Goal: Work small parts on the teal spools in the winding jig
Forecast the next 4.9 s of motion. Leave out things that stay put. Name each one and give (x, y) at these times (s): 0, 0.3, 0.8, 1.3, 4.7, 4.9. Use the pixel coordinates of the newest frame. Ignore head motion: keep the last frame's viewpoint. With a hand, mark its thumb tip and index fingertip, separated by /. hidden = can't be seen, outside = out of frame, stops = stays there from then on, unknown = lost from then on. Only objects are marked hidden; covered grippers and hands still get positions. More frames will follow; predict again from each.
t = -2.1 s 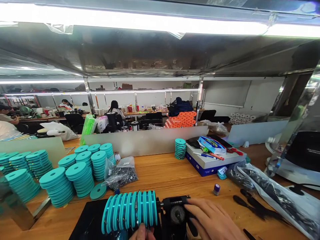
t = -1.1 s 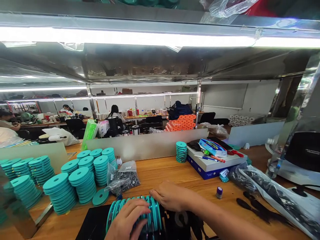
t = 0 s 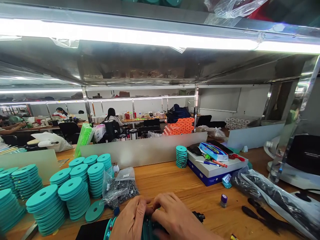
row of teal spools on a spindle: (135, 230) (135, 231) (137, 233) (137, 234) (144, 233) (144, 229)
left hand: (143, 201)/(149, 209) (141, 201)/(150, 213) (139, 197)/(143, 190) (135, 193)/(139, 183) (154, 211)/(158, 217) (153, 214)/(158, 217)
right hand: (155, 234)/(152, 218) (155, 230)/(153, 222) (155, 212)/(151, 216) (147, 223)/(154, 223) outside (158, 216)/(160, 214)

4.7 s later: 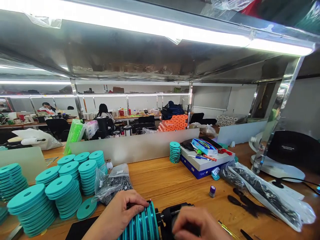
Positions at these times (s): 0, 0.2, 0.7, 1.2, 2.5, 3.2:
row of teal spools on a spindle: (137, 225) (138, 222) (138, 222) (138, 221) (137, 218) (137, 221)
left hand: (147, 204)/(151, 209) (146, 207)/(152, 210) (144, 209)/(147, 217) (144, 208)/(147, 216) (144, 197)/(148, 204) (144, 196)/(147, 206)
right hand: (174, 236)/(174, 239) (151, 208)/(153, 207) (148, 215)/(148, 212) (149, 211)/(148, 209) (146, 216)/(153, 214) (147, 222)/(149, 221)

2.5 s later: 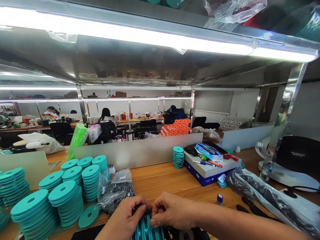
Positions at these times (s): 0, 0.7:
right hand: (152, 227)/(158, 225) (153, 234)/(155, 233)

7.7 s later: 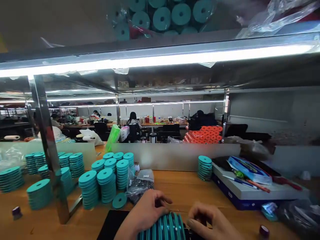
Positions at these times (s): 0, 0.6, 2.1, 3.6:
left hand: (170, 212)/(172, 204) (167, 212)/(175, 206) (164, 209)/(174, 203) (174, 215)/(175, 217)

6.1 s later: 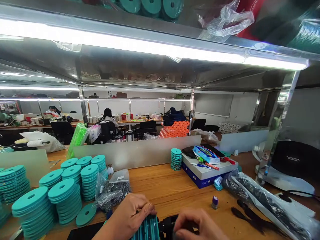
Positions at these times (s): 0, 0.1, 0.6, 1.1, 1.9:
left hand: (155, 201)/(156, 219) (154, 200)/(156, 220) (154, 198)/(155, 218) (154, 197)/(156, 218) (153, 221)/(156, 218)
right hand: (171, 229)/(174, 230) (163, 224)/(168, 224) (154, 227)/(159, 225) (154, 225)/(160, 222) (157, 229)/(160, 225)

